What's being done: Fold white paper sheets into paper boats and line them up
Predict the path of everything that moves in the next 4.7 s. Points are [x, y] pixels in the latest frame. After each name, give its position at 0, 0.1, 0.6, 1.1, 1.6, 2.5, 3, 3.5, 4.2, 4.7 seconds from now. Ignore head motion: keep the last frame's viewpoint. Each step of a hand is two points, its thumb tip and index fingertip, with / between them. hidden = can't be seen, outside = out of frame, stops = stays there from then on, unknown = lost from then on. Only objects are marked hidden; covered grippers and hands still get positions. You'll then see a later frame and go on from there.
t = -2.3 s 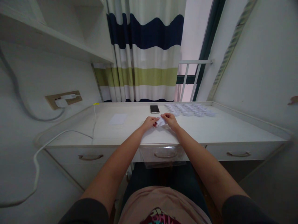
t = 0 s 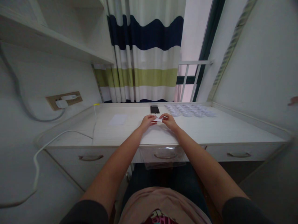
left hand: [157, 117]/[156, 117] [157, 118]/[155, 118] [158, 120]/[155, 119] [156, 120]/[156, 118] [158, 118]/[157, 116] [157, 116]/[157, 112] [156, 117]/[156, 111] [156, 117]/[156, 116] stops

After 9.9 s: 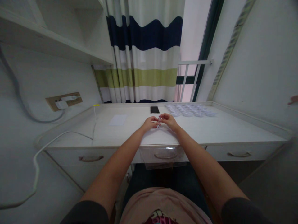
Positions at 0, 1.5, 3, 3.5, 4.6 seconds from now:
left hand: [161, 124]/[159, 122] [157, 118]/[156, 117] [162, 124]/[160, 126] [161, 122]/[159, 122] [159, 120]/[157, 119]

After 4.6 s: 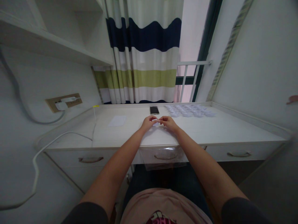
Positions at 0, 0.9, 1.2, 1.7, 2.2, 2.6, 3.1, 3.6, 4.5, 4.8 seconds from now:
right hand: [158, 121]/[159, 122] [163, 114]/[164, 115] [163, 114]/[165, 115] [163, 115]/[165, 116] [163, 115]/[165, 116] [160, 120]/[160, 118] [158, 124]/[159, 121] stops

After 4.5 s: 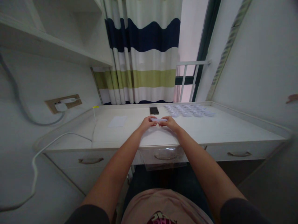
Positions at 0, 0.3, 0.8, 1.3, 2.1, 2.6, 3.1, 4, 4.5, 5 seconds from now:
left hand: [158, 123]/[157, 120] [159, 122]/[157, 121] [159, 121]/[158, 121] [157, 117]/[157, 120] [152, 113]/[153, 117] [151, 112]/[153, 116] [153, 114]/[155, 117] [159, 122]/[157, 121] stops
right hand: [158, 123]/[159, 123] [158, 123]/[159, 123] [160, 120]/[160, 120] [159, 120]/[160, 120] [161, 116]/[162, 118] [163, 115]/[163, 117] [164, 113]/[163, 115] [158, 121]/[158, 118] stops

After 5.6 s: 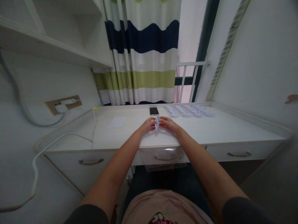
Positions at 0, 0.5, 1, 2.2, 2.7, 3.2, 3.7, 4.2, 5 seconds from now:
folded white paper boat: [157, 123] [158, 122] [158, 122] [158, 122] [158, 121] [159, 118] [159, 117] [158, 118] [167, 112]
left hand: [157, 123]/[157, 120] [157, 122]/[157, 120] [157, 122]/[157, 120] [156, 122]/[156, 119] [157, 122]/[157, 119] [155, 118]/[154, 117] [154, 117]/[153, 118] [154, 118]/[152, 118] [163, 111]/[162, 111]
right hand: [159, 121]/[157, 119] [159, 120]/[158, 119] [159, 120]/[158, 118] [159, 122]/[158, 119] [159, 121]/[159, 118] [162, 115]/[164, 115] [162, 115]/[164, 117] [162, 116]/[164, 118] [173, 110]/[174, 111]

